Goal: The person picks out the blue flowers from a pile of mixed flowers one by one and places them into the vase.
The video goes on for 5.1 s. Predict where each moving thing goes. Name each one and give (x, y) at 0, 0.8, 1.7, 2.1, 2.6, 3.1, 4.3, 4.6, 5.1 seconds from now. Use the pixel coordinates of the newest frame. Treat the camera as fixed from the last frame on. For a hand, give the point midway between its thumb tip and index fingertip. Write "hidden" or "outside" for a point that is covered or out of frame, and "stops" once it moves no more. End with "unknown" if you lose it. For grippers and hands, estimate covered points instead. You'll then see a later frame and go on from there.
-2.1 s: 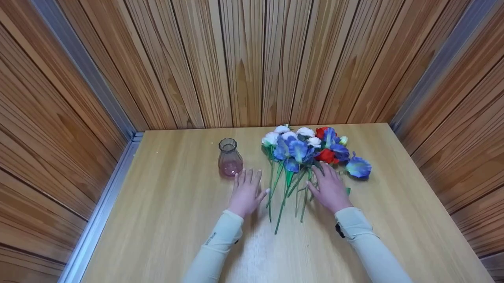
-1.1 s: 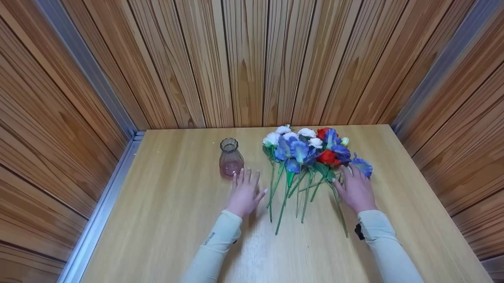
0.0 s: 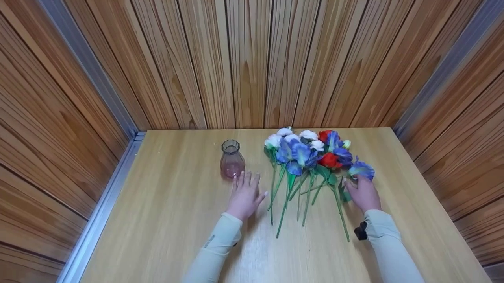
blue artificial iris: (361, 170) (361, 171) (361, 170) (361, 169) (360, 166) (354, 160) (356, 156) (354, 154) (351, 146)
right hand: (353, 178) (349, 178) (344, 178) (346, 179) (344, 177) (345, 176) (347, 174) (348, 171) (344, 164)

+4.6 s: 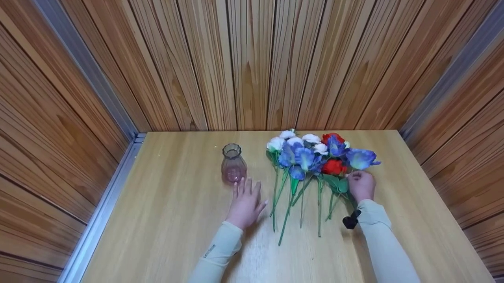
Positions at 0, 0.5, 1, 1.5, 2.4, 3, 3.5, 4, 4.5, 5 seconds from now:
blue artificial iris: (360, 160) (357, 151) (350, 150) (350, 145) (342, 140) (336, 139) (332, 142) (325, 143) (317, 145) (312, 146)
right hand: (353, 176) (349, 169) (346, 168) (345, 164) (336, 162) (329, 161) (326, 164) (318, 166) (313, 168) (309, 169)

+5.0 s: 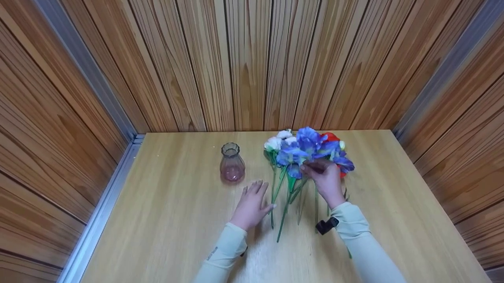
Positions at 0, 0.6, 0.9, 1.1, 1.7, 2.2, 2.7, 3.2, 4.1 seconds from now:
blue artificial iris: (309, 144) (301, 147) (300, 147) (298, 148) (296, 150) (294, 154) (292, 156) stops
left hand: (274, 194) (282, 195) (284, 195) (284, 196) (288, 195) (290, 193) (291, 192) (290, 194) (286, 196)
right hand: (306, 166) (300, 169) (298, 170) (297, 170) (294, 172) (291, 175) (288, 177) stops

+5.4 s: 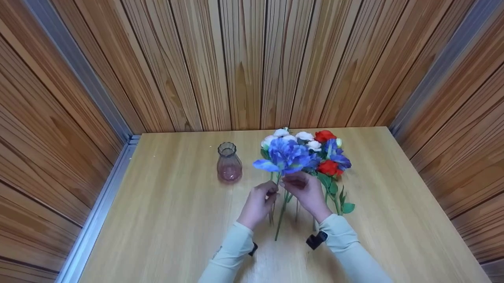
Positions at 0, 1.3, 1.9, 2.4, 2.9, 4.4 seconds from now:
blue artificial iris: (284, 156) (272, 153) (260, 143) (249, 129) (242, 118) (215, 91)
left hand: (281, 194) (273, 190) (265, 181) (255, 166) (250, 156) (229, 125)
right hand: (288, 181) (301, 186) (306, 189) (308, 192) (310, 193) (314, 196)

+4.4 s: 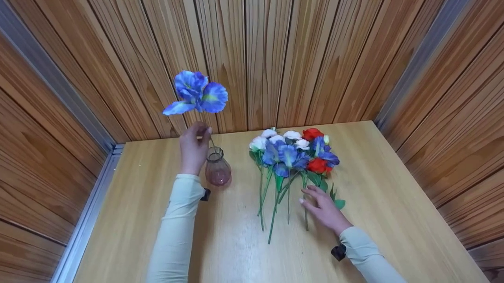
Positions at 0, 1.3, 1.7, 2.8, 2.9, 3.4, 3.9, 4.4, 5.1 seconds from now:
blue artificial iris: (197, 96) (197, 111) (194, 115) (198, 126) (198, 126) (208, 126) (203, 128) (210, 128) (216, 126)
left hand: (214, 130) (214, 138) (213, 138) (210, 142) (209, 143) (213, 144) (214, 147) (213, 149) (212, 160)
right hand: (305, 196) (307, 202) (307, 203) (307, 206) (307, 206) (308, 206) (307, 206) (307, 205) (306, 197)

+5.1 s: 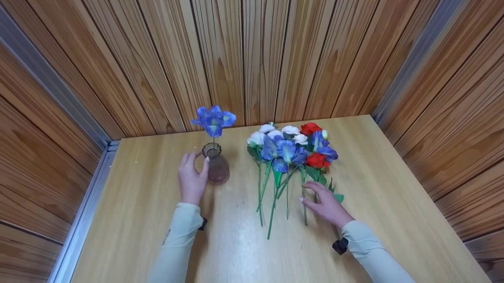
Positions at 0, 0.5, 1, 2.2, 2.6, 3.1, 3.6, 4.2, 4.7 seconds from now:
left hand: (210, 156) (232, 183) (246, 196) (239, 206) (238, 207) (240, 208) (242, 208) (242, 208) (246, 209)
right hand: (305, 193) (302, 186) (301, 182) (294, 170) stops

